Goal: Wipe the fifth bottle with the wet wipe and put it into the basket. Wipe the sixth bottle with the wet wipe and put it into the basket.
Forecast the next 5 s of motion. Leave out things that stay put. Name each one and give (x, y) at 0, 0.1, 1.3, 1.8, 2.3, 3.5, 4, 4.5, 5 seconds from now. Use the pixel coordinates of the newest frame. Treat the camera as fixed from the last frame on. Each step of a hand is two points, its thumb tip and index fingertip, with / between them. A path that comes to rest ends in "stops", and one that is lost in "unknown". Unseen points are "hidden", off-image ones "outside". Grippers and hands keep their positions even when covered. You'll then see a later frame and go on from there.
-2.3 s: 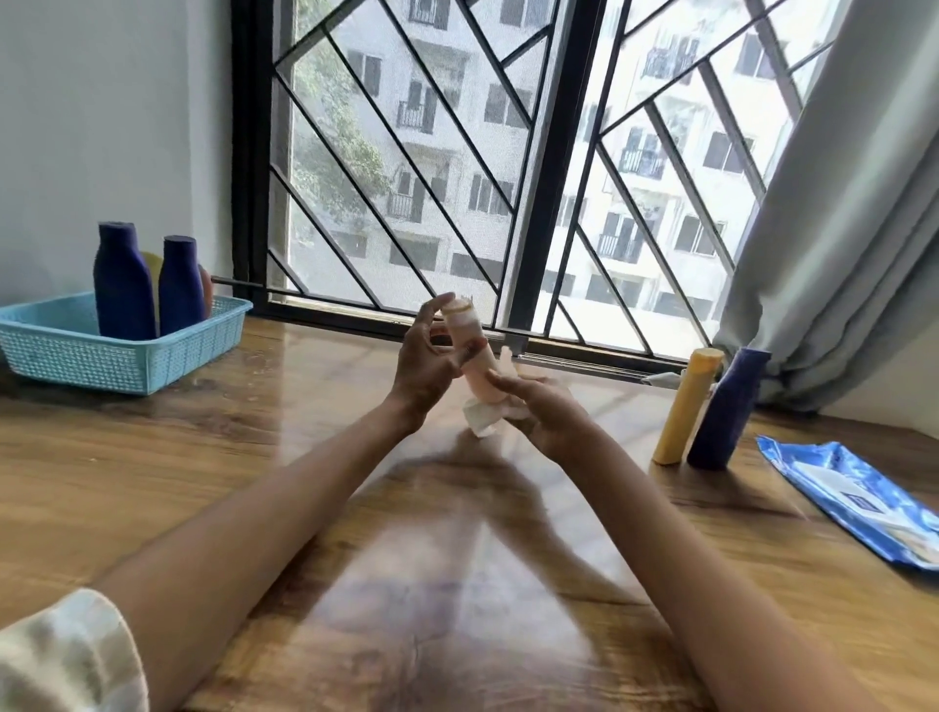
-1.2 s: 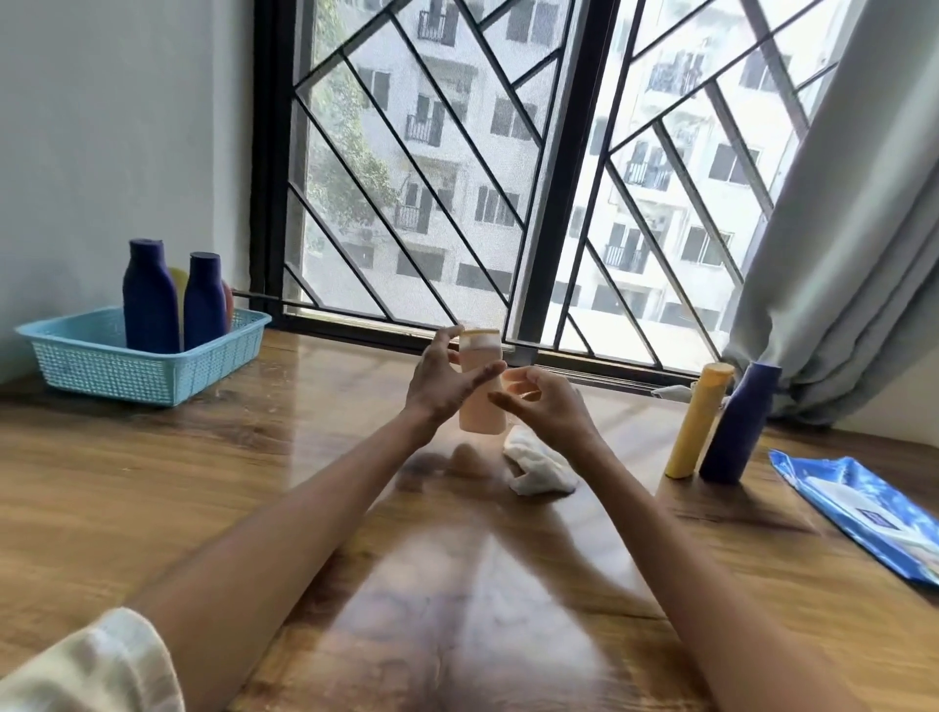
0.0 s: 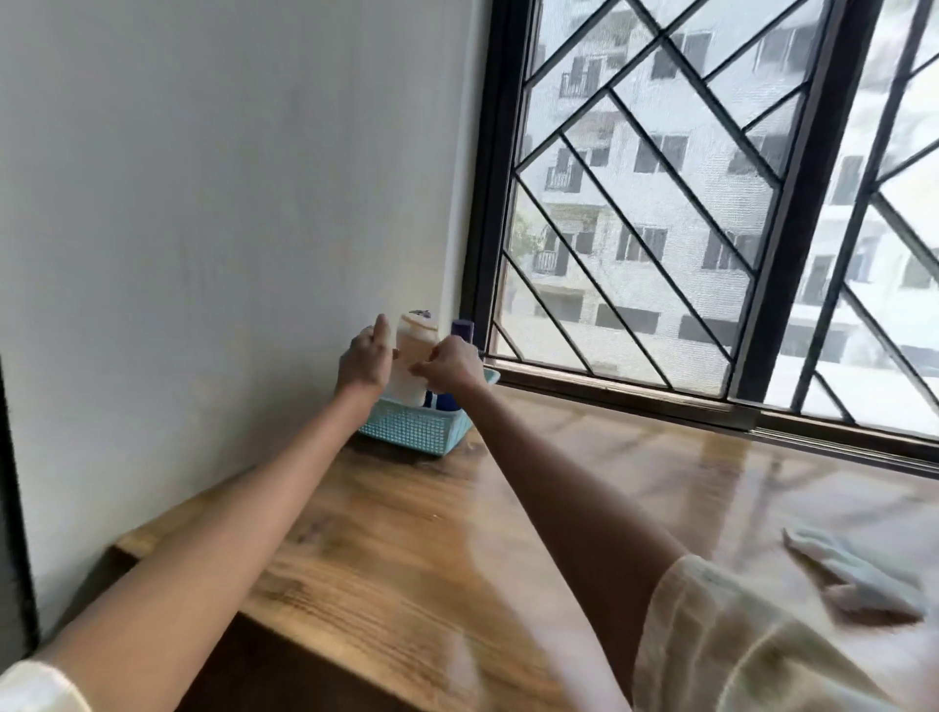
yellow bottle: outside outside outside outside outside (811, 449) (777, 458) (787, 458) (833, 479)
white wet wipe: (857, 574) (857, 574) (857, 574) (857, 574) (857, 574) (857, 574) (869, 552) (809, 441) (872, 428)
left hand: (378, 312)/(392, 332) (381, 315)/(386, 332) (765, 432)/(761, 423) outside outside (844, 435)/(806, 416) (794, 430)/(797, 431) (795, 433)/(814, 432) (842, 443)/(864, 449)
right hand: (410, 368)/(426, 365) (410, 375)/(422, 366) (794, 424)/(800, 428) unknown

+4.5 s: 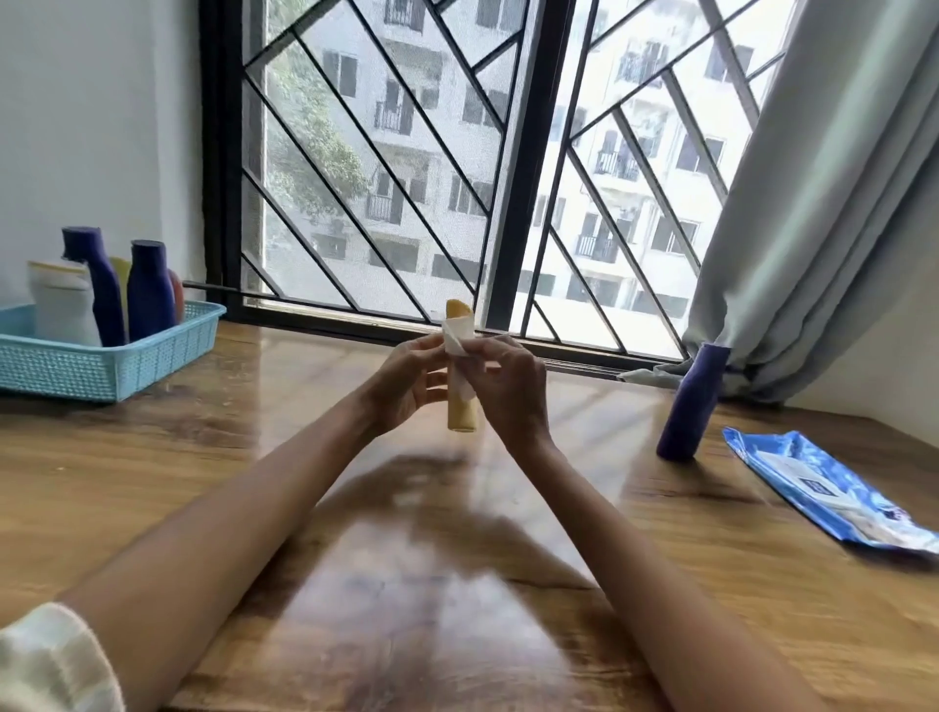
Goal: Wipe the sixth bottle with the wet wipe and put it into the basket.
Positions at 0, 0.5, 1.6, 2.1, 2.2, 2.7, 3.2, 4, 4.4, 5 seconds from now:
yellow bottle: (461, 367) (486, 380) (496, 383) (430, 358) (448, 373) (438, 356) (448, 345) (468, 378) (458, 379) (472, 380)
white wet wipe: (459, 348) (506, 334) (521, 341) (437, 358) (448, 352) (453, 360) (481, 408) (502, 356) (466, 348) (490, 360)
left hand: (463, 345)/(478, 342) (488, 349)/(505, 353) (494, 351)/(512, 357) (427, 328)/(434, 342) (445, 346)/(456, 356) (435, 331)/(442, 339) (423, 314)/(425, 327) (465, 350)/(484, 356) (458, 349)/(475, 356) (473, 349)/(490, 357)
right hand: (455, 350)/(456, 339) (507, 347)/(503, 331) (528, 349)/(522, 332) (446, 385)/(436, 363) (457, 380)/(443, 350) (456, 370)/(446, 356) (472, 376)/(463, 389) (515, 329)/(499, 329) (476, 351)/(461, 336) (490, 358)/(479, 337)

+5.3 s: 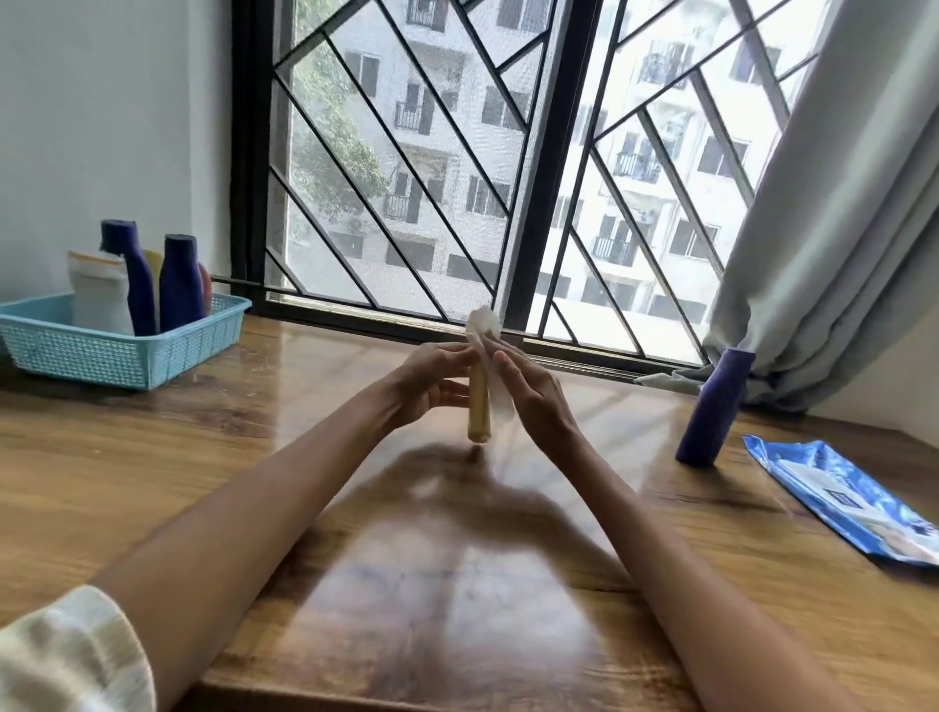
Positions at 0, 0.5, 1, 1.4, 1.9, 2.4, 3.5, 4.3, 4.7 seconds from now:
yellow bottle: (478, 379) (455, 348) (484, 367) (463, 346) (501, 389) (457, 361) (440, 354) (516, 388) (510, 391)
white wet wipe: (487, 341) (468, 347) (490, 340) (481, 361) (542, 350) (471, 380) (453, 384) (528, 352) (519, 354)
left hand: (484, 347)/(500, 353) (453, 324)/(469, 334) (484, 341)/(504, 346) (460, 320)/(476, 330) (500, 357)/(521, 367) (453, 333)/(462, 346) (440, 330)/(439, 341) (499, 364)/(523, 372) (507, 359)/(508, 369)
right hand: (496, 356)/(481, 335) (477, 365)/(462, 344) (490, 361)/(484, 330) (484, 376)/(478, 354) (549, 335)/(564, 325) (470, 380)/(471, 366) (469, 392)/(460, 386) (532, 354)/(524, 351) (521, 357)/(523, 352)

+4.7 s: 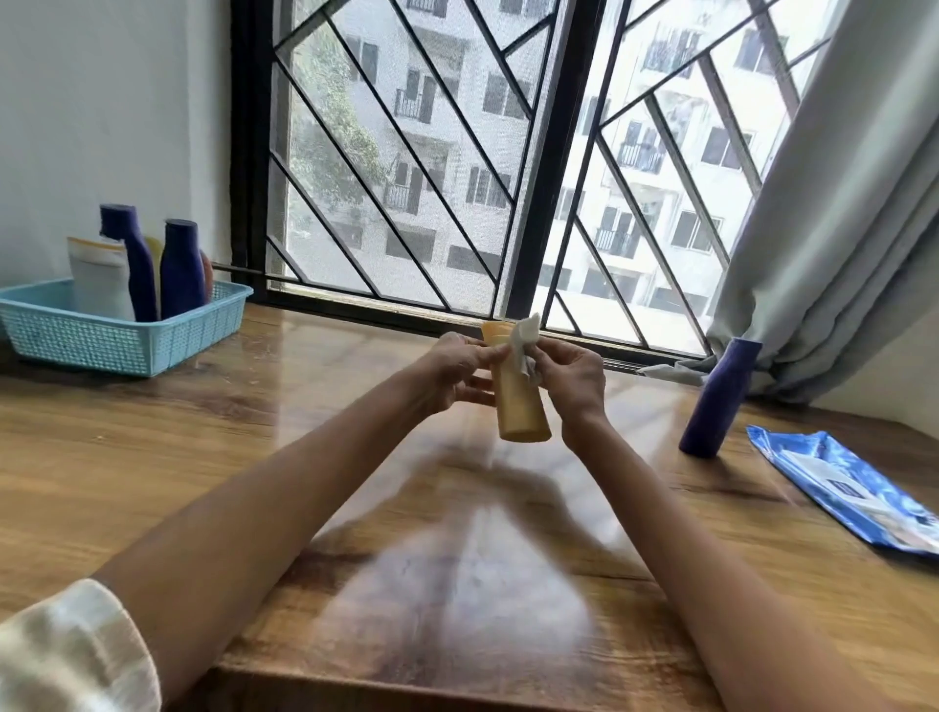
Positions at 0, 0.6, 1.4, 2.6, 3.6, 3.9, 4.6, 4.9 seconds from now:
yellow bottle: (515, 380) (475, 367) (469, 367) (455, 341) (484, 359) (495, 374) (481, 376) (498, 380)
white wet wipe: (524, 344) (491, 368) (512, 376) (515, 376) (512, 373) (533, 347) (512, 381) (519, 365)
left hand: (512, 348)/(512, 358) (465, 343)/(470, 344) (460, 343)/(463, 345) (444, 325)/(429, 321) (478, 330)/(480, 332) (494, 348)/(487, 348) (483, 349)/(475, 356) (499, 352)/(491, 351)
right hand: (525, 346)/(527, 341) (500, 365)/(497, 365) (525, 364)/(518, 362) (513, 361)/(516, 362) (486, 375)/(487, 374) (535, 329)/(528, 336) (501, 368)/(501, 363) (513, 349)/(515, 349)

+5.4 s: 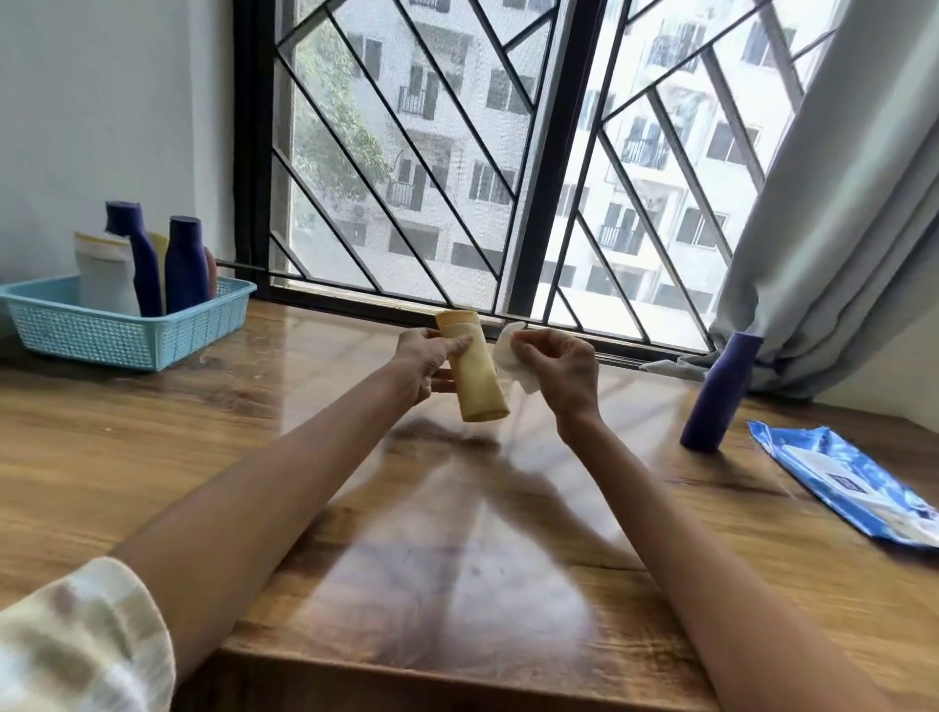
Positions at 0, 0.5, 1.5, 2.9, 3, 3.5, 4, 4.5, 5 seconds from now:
yellow bottle: (472, 366) (498, 352) (508, 360) (485, 331) (482, 327) (455, 331) (505, 378) (505, 364) (505, 360)
white wet wipe: (514, 355) (514, 341) (529, 353) (502, 430) (502, 430) (498, 428) (549, 334) (524, 340) (529, 343)
left hand: (476, 339)/(459, 337) (502, 325)/(498, 319) (511, 337)/(518, 328) (455, 299)/(466, 317) (466, 300)/(472, 310) (455, 314)/(462, 309) (524, 345)/(528, 362) (512, 325)/(524, 343) (511, 319)/(525, 337)
right hand: (513, 345)/(513, 339) (512, 336)/(515, 321) (523, 340)/(526, 327) (509, 356)/(499, 363) (510, 358)/(500, 362) (493, 434)/(488, 412) (540, 323)/(560, 324) (526, 327)/(523, 320) (521, 334)/(524, 331)

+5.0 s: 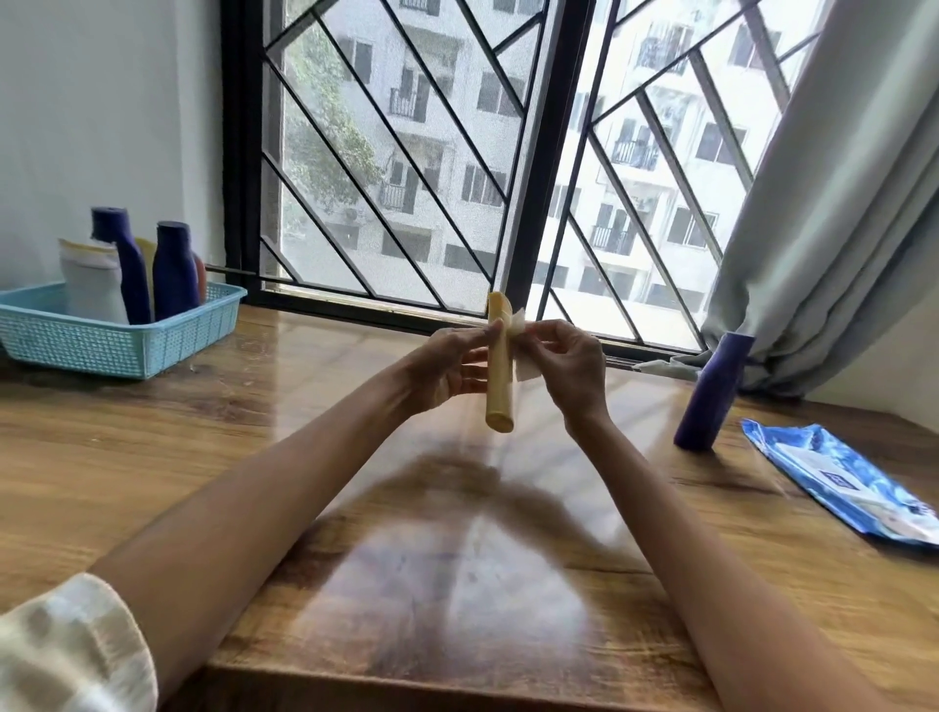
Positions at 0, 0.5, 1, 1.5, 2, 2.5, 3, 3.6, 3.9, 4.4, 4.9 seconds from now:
yellow bottle: (499, 363) (481, 352) (449, 334) (456, 331) (295, 269) (122, 247) (142, 271) (159, 277) stops
white wet wipe: (522, 345) (504, 374) (499, 408) (505, 431) stops
left hand: (504, 321)/(518, 339) (483, 314)/(492, 333) (448, 302)/(451, 317) (440, 298)/(473, 304) (256, 246)/(262, 238) (76, 213)/(119, 240) (118, 243)/(141, 268) (124, 258)/(142, 280) (122, 258)/(136, 264) (130, 266)/(135, 260) (131, 267)/(138, 262)
right hand: (515, 336)/(517, 333) (493, 363)/(493, 357) (490, 401)/(485, 397) (489, 351)/(484, 358) (307, 295)/(310, 293) (146, 273)/(161, 272) (146, 305)/(177, 300) (164, 300)/(184, 303) (165, 294)/(183, 300) (169, 286)/(182, 302) (160, 281)/(187, 303)

